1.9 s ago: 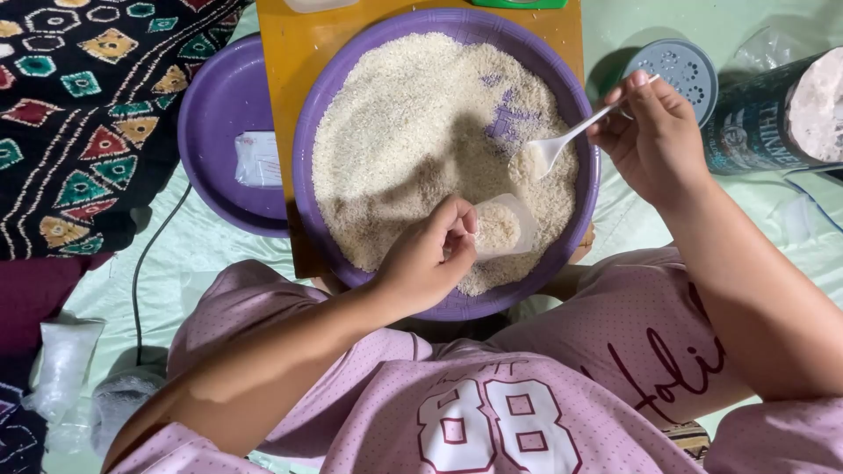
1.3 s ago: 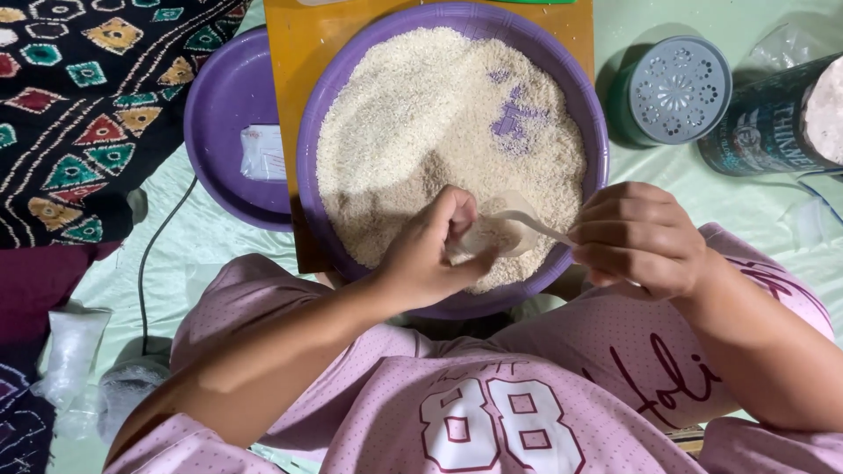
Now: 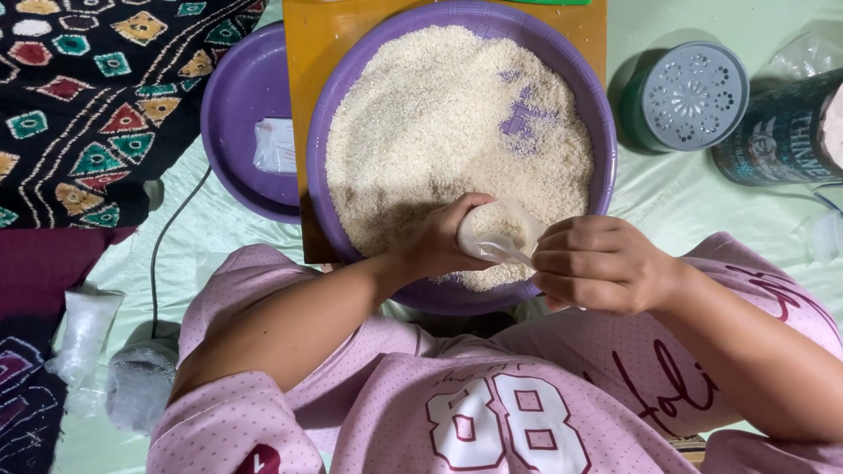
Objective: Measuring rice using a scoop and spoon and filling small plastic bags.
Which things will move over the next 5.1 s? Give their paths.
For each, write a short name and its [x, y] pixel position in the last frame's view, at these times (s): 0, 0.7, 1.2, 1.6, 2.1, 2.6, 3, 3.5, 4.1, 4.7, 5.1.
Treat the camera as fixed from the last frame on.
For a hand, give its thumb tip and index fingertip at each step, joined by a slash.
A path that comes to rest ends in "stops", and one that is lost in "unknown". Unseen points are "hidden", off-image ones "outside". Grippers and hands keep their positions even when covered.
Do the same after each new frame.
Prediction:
white plastic spoon: [527, 261] [547, 239] [548, 234] [547, 228] [550, 227] [596, 183] [609, 167] [609, 163] [608, 159] [637, 148] [581, 161]
small clear plastic bag of rice: [495, 232] [494, 228] [489, 251] [485, 234] [490, 228] [489, 221] [496, 221] [493, 225] [489, 214] [470, 219] [435, 197]
left hand: [499, 259]/[494, 205] [499, 287]/[503, 193] [478, 294]/[514, 229] [483, 268]/[513, 215] [489, 276]/[517, 194] [471, 240]/[466, 232] [466, 233]/[464, 233] [463, 225]/[458, 221] [448, 220]/[457, 216] [504, 260]/[506, 173] [475, 247]/[469, 169]
right hand: [545, 303]/[535, 286] [578, 279]/[572, 257] [582, 231]/[560, 234] [597, 238]/[570, 236] [563, 239]/[545, 228] [693, 242]/[654, 228] [542, 244]/[519, 240] [527, 237]/[534, 229] [525, 217]/[535, 218] [517, 217]/[519, 214] [603, 87]/[583, 99]

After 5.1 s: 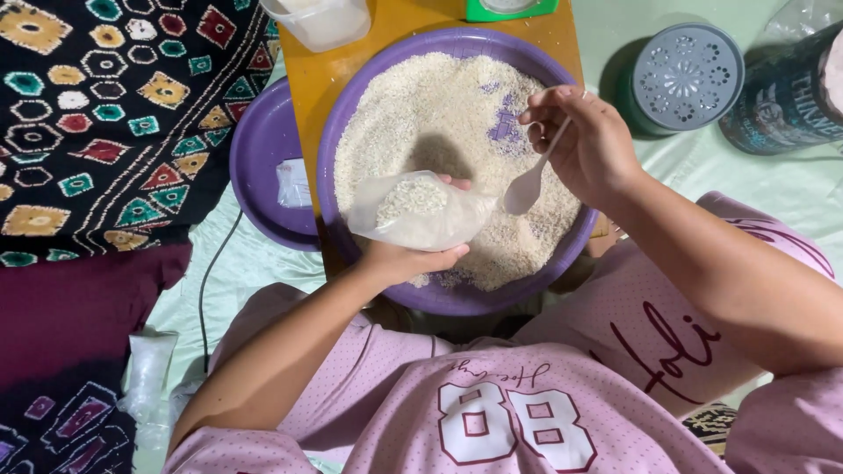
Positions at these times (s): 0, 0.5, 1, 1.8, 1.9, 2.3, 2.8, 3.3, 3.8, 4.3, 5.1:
white plastic spoon: [543, 161] [498, 174] stops
small clear plastic bag of rice: [419, 211] [419, 210] [435, 205] [462, 192] [464, 186] [480, 191] [505, 183] [499, 202] [472, 217] [461, 229] [473, 232]
left hand: [462, 253]/[445, 181] [468, 259]/[449, 179] [482, 244]/[440, 162] [497, 241]/[436, 154] [498, 237]/[434, 146] [486, 266]/[446, 158] [485, 272]/[454, 151] [499, 273]/[462, 165] [480, 247]/[463, 177] [487, 275]/[462, 187] [483, 266]/[473, 186]
right hand: [561, 90]/[542, 104] [477, 264]/[452, 169] [456, 244]/[460, 199] [445, 256]/[440, 184] [449, 255]/[442, 184] [519, 244]/[512, 190] [516, 257]/[508, 208] [514, 253]/[505, 204] [458, 255]/[448, 198] [463, 273]/[449, 213] [454, 270]/[450, 208]

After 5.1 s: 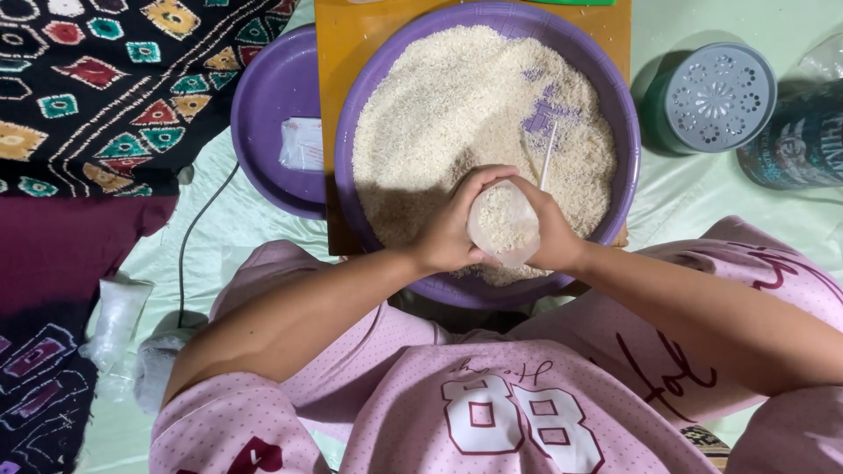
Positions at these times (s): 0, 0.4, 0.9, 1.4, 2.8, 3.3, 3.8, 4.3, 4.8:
small clear plastic bag of rice: [503, 221] [516, 203] [474, 153] [504, 142] [485, 207] [489, 214] [486, 205] [493, 220] [488, 212]
left hand: [506, 258]/[512, 173] [504, 247]/[509, 152] [511, 225]/[506, 160] [539, 217]/[507, 123] [507, 234]/[495, 163] [520, 250]/[505, 158] [481, 230]/[471, 220] [465, 233]/[465, 217] [473, 214]/[454, 211]
right hand: [478, 258]/[482, 192] [503, 253]/[506, 173] [524, 248]/[518, 83] [496, 245]/[518, 119] [482, 246]/[488, 191] [519, 274]/[490, 186] [493, 227]/[487, 178] [521, 227]/[491, 202] [516, 213]/[503, 209]

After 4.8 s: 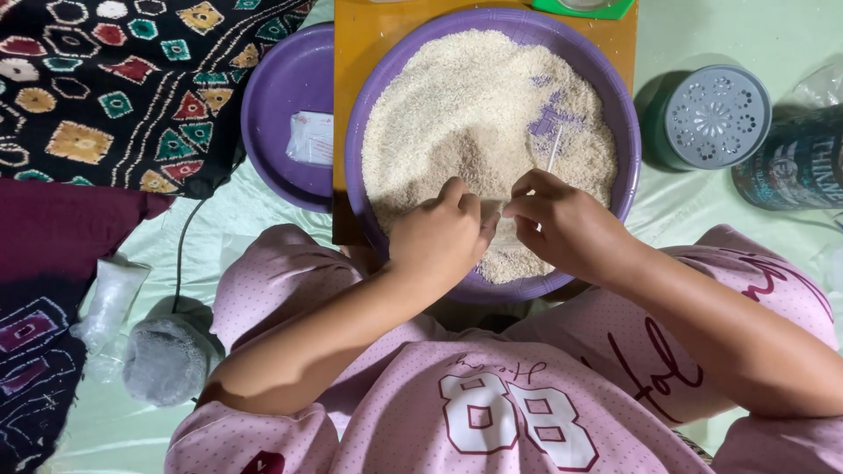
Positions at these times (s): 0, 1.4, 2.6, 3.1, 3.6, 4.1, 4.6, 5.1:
white plastic spoon: [549, 167] [547, 189] [583, 153] [587, 159] [531, 192] [613, 142] [571, 155] [587, 152]
left hand: [480, 218]/[461, 214] [468, 238]/[480, 220] [469, 236]/[478, 218] [468, 220]/[482, 190] [467, 221]/[475, 190] [471, 231]/[484, 204] [471, 231]/[488, 211] [469, 232]/[486, 201]
right hand: [522, 219]/[509, 214] [560, 176]/[546, 174] [603, 152]/[594, 145] [618, 162]/[605, 149] [576, 184]/[566, 180] [645, 133]/[630, 135] [588, 157]/[583, 150] [609, 153]/[597, 143]

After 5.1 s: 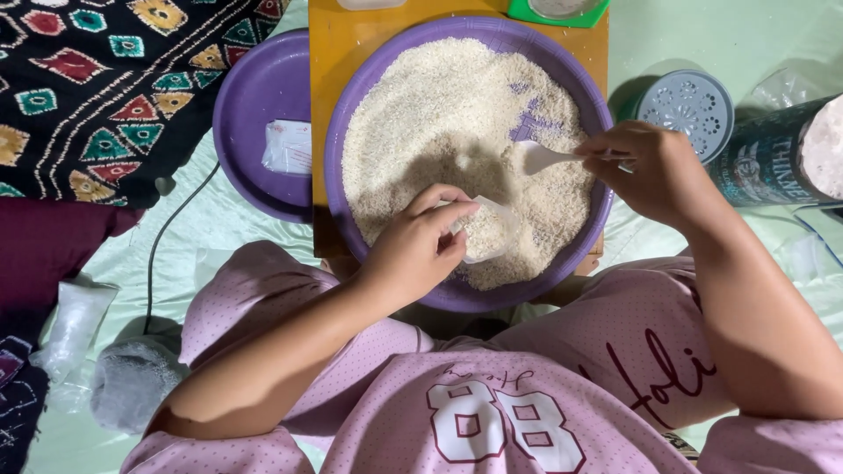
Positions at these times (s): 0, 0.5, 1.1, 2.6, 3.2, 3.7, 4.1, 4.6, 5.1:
white plastic spoon: [572, 157] [518, 198] [514, 213] [565, 161] [550, 193] [519, 207] [518, 224] [520, 218] [618, 139]
right hand: [593, 158]/[581, 148] [562, 190]/[548, 186] [548, 208]/[541, 199] [590, 166]/[585, 159] [577, 198]/[564, 186] [544, 208]/[540, 202] [551, 231]/[531, 211] [550, 220]/[541, 213] [648, 123]/[638, 126]

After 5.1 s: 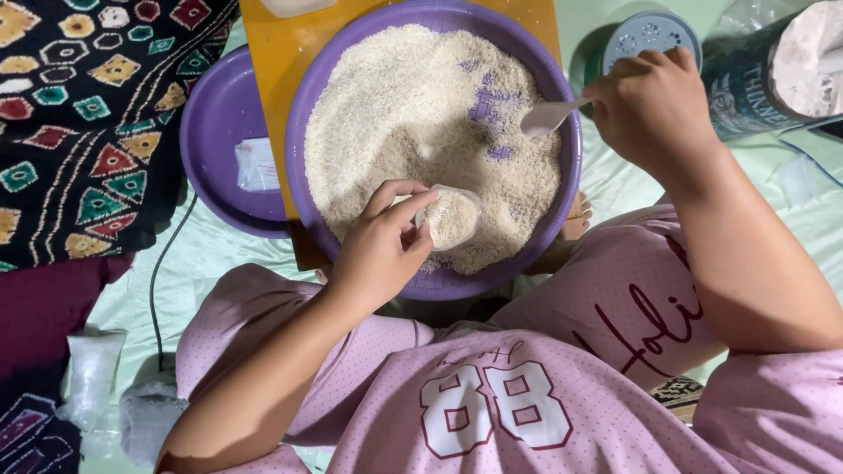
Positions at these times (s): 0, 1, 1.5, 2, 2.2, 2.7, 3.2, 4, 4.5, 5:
white plastic spoon: [574, 105] [522, 130] [508, 171] [483, 177] [488, 190] [479, 201] [516, 141] [513, 126] [518, 138] [480, 186]
right hand: [601, 85]/[591, 89] [543, 131]/[533, 121] [538, 167]/[522, 155] [517, 167]/[503, 160] [517, 182]/[508, 181] [504, 190]/[508, 198] [553, 128]/[546, 131] [531, 131]/[526, 122] [540, 143]/[527, 127] [509, 178]/[500, 171]

